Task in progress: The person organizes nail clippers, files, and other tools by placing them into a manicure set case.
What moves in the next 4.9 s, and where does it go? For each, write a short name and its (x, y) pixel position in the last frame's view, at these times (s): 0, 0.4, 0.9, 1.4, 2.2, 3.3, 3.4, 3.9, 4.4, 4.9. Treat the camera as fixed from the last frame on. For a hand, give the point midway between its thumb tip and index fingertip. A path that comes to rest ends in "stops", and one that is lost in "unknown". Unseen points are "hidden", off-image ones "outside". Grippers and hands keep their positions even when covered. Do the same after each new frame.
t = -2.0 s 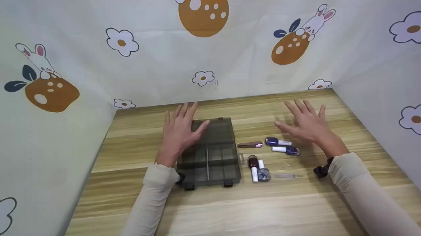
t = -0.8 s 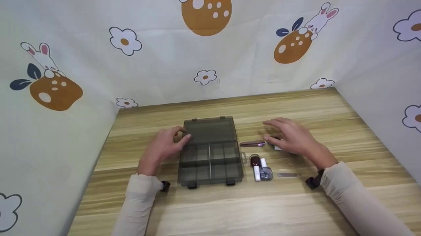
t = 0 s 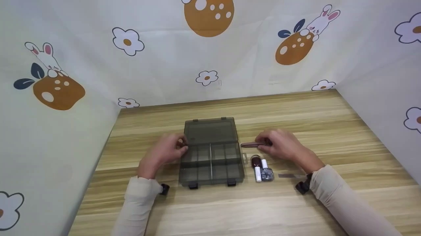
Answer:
rose-gold nail clipper: (253, 145) (253, 145) (252, 141) (246, 137) (217, 144) (199, 153) (200, 154) (198, 161) stops
right hand: (255, 148) (255, 148) (254, 144) (248, 140) (220, 147) (201, 154) (200, 154) (205, 154) (222, 150) (239, 144)

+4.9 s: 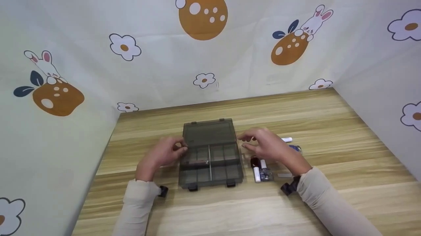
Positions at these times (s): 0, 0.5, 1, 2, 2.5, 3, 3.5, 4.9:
blue nail polish bottle: (284, 140) (284, 140) (284, 140) (278, 140) (278, 139) (272, 137) (261, 135) (232, 144)
right hand: (238, 145) (254, 144) (265, 143) (269, 142) (268, 141) (262, 140) (252, 139) (221, 148)

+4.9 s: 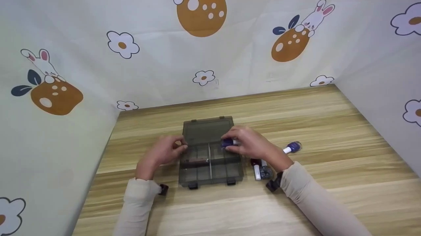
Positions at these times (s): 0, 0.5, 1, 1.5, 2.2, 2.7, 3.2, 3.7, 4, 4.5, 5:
blue nail polish bottle: (232, 142) (227, 146) (224, 149) stops
right hand: (221, 146) (216, 149) (218, 150) (222, 148) (227, 146) (236, 146) (251, 146) (272, 147) (279, 150) (285, 152) (286, 153)

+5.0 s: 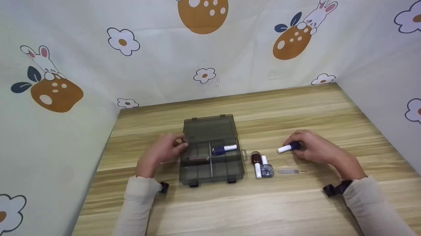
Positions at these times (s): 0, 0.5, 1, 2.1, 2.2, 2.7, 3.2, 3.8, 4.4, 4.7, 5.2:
blue nail polish bottle: (289, 147) (288, 145) (282, 142) (262, 138) (259, 137) (251, 137) (243, 139) (230, 144) (225, 150) (225, 150) (226, 156)
right hand: (287, 151) (285, 150) (280, 147) (259, 143) (257, 142) (248, 142) (241, 144) (229, 148) (223, 153) stops

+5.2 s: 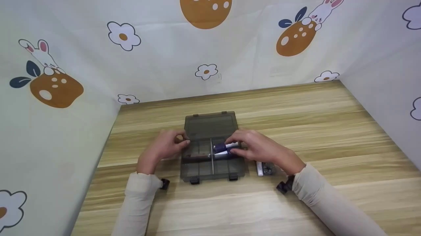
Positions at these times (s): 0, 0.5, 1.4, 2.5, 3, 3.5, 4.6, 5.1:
dark red nail polish bottle: (259, 167) (259, 167) (259, 167) (256, 162) (255, 156) (255, 156) (260, 142) (248, 148)
right hand: (226, 150) (230, 148) (246, 151) (252, 161) (255, 159) (254, 158) (260, 146) (248, 152)

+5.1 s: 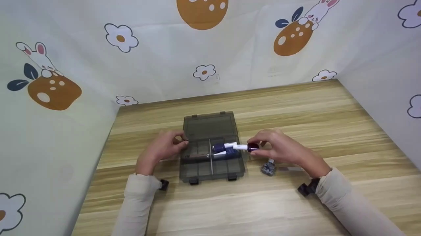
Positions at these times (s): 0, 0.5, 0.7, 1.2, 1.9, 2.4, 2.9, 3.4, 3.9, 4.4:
dark red nail polish bottle: (247, 147) (238, 152) (234, 153) (228, 157) (227, 164) stops
right hand: (247, 152) (238, 156) (235, 157) (229, 160) (227, 161) (235, 159) (251, 162) (262, 171) (265, 171) (262, 168)

